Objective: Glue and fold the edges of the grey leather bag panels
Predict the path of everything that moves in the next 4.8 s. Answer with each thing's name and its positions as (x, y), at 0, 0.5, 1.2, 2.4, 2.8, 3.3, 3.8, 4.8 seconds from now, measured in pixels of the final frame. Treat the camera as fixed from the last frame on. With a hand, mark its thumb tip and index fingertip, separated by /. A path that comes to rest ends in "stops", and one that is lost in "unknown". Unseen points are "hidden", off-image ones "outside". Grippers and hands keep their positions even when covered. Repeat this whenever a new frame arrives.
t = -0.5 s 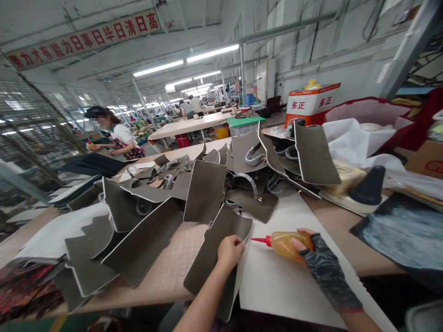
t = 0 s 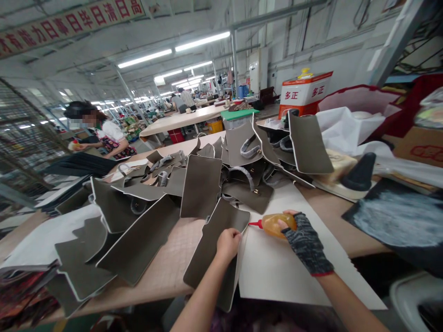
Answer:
glue bottle with red nozzle: (277, 225) (280, 224) (280, 223) (278, 251) (276, 262) (276, 274) (308, 245) (289, 221)
left hand: (239, 236)/(242, 238) (239, 235)/(242, 238) (239, 235)/(242, 237) (239, 236)/(242, 237) (239, 236)/(242, 237) (240, 236)/(242, 237) (240, 238)/(243, 239) (206, 243)/(207, 238)
right hand: (284, 220)/(287, 214) (286, 218)/(289, 213) (286, 219)/(289, 213) (285, 243)/(286, 237) (283, 254)/(282, 247) (280, 264)/(280, 255) (321, 242)/(304, 236) (307, 240)/(311, 229)

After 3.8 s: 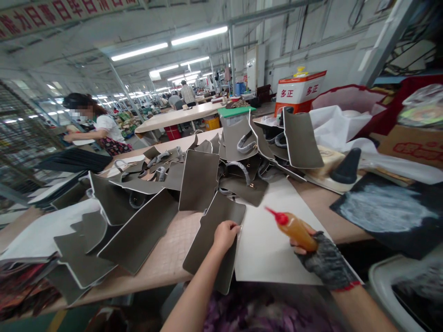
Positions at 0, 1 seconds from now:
glue bottle with red nozzle: (298, 231) (282, 212)
left hand: (236, 228)/(239, 229) (204, 232)/(205, 228)
right hand: (309, 228)/(295, 223) (297, 228)/(302, 218)

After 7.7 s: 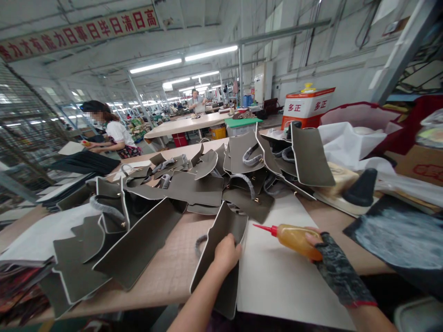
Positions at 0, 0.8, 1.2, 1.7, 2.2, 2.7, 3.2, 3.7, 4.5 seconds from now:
glue bottle with red nozzle: (298, 240) (279, 232) (280, 228) (280, 235) (280, 252) (281, 272) (284, 281) (307, 238) hidden
grey leather bag panel with handle: (220, 254) (219, 251) (219, 250) (219, 251) (219, 250) (219, 250) (219, 250) (221, 251) (160, 206)
left hand: (238, 246)/(236, 244) (239, 245)/(240, 245) (240, 244)/(241, 245) (240, 244)/(241, 245) (240, 245)/(241, 245) (239, 244)/(241, 245) (240, 245)/(241, 245) (240, 255)/(246, 252) (131, 227)/(129, 212)
right hand: (308, 234)/(305, 229) (285, 224)/(288, 221) (285, 221)/(288, 219) (285, 227)/(286, 225) (286, 242)/(287, 240) (286, 260)/(286, 255) (290, 265)/(289, 262) (314, 248)/(297, 233) unknown

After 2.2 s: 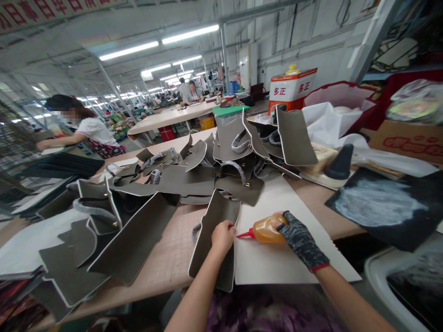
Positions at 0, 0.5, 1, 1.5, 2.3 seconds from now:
glue bottle with red nozzle: (270, 230) (271, 246) (274, 254) (293, 214) hidden
grey leather bag panel with handle: (215, 236) (215, 237) (215, 236) (216, 237) (150, 203)
left hand: (233, 229)/(235, 229) (233, 228)/(235, 229) (233, 228)/(235, 229) (234, 238)/(239, 235) (119, 226)/(115, 212)
right hand: (275, 220)/(275, 218) (275, 235)/(275, 231) (279, 239)/(278, 237) (299, 222)/(284, 211) unknown

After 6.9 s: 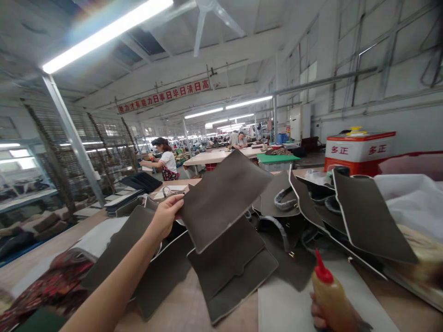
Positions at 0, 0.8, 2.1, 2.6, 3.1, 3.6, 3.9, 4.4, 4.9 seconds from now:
glue bottle with red nozzle: hidden outside outside outside (355, 331) (355, 325) (356, 330) outside outside
grey leather bag panel: (225, 198) outside (252, 308) stops
left hand: (187, 199)/(186, 197) (227, 311)/(231, 294) (285, 330)/(282, 324) (276, 317)/(288, 321) (279, 316)/(287, 318) (278, 317)/(286, 318) stops

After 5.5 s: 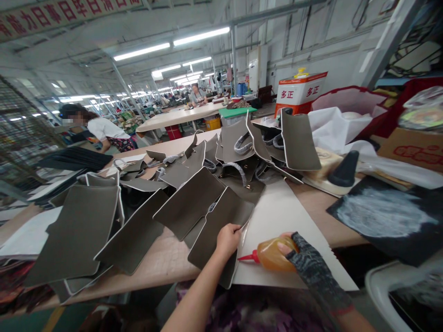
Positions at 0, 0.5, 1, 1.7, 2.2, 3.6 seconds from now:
glue bottle with red nozzle: (276, 255) (274, 261) (307, 221) (283, 211) hidden (288, 222)
grey leather bag panel: (220, 233) (220, 234) (220, 233) (225, 240) (214, 227) (225, 254)
left hand: (239, 231)/(243, 229) (239, 232)/(243, 229) (240, 238)/(245, 236) (213, 231)/(211, 223) (199, 233)/(199, 231) (207, 268)/(205, 256)
right hand: (281, 244)/(281, 241) (280, 248)/(279, 245) (313, 232)/(298, 221) (290, 215)/(283, 213) unknown

